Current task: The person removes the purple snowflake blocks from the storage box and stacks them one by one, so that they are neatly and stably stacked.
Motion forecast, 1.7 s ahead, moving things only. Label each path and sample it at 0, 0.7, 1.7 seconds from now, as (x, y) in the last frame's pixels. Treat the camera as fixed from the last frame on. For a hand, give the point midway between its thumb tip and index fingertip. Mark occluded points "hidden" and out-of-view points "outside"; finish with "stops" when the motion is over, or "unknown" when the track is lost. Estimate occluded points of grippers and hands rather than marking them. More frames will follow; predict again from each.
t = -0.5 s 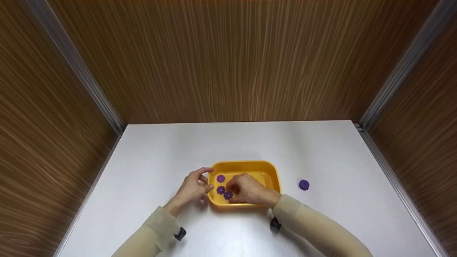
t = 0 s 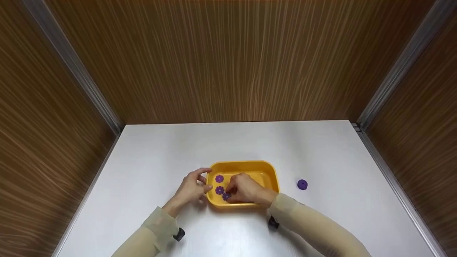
purple snowflake block: (226, 196) (229, 196) (241, 187)
right hand: (229, 195) (230, 195) (242, 188)

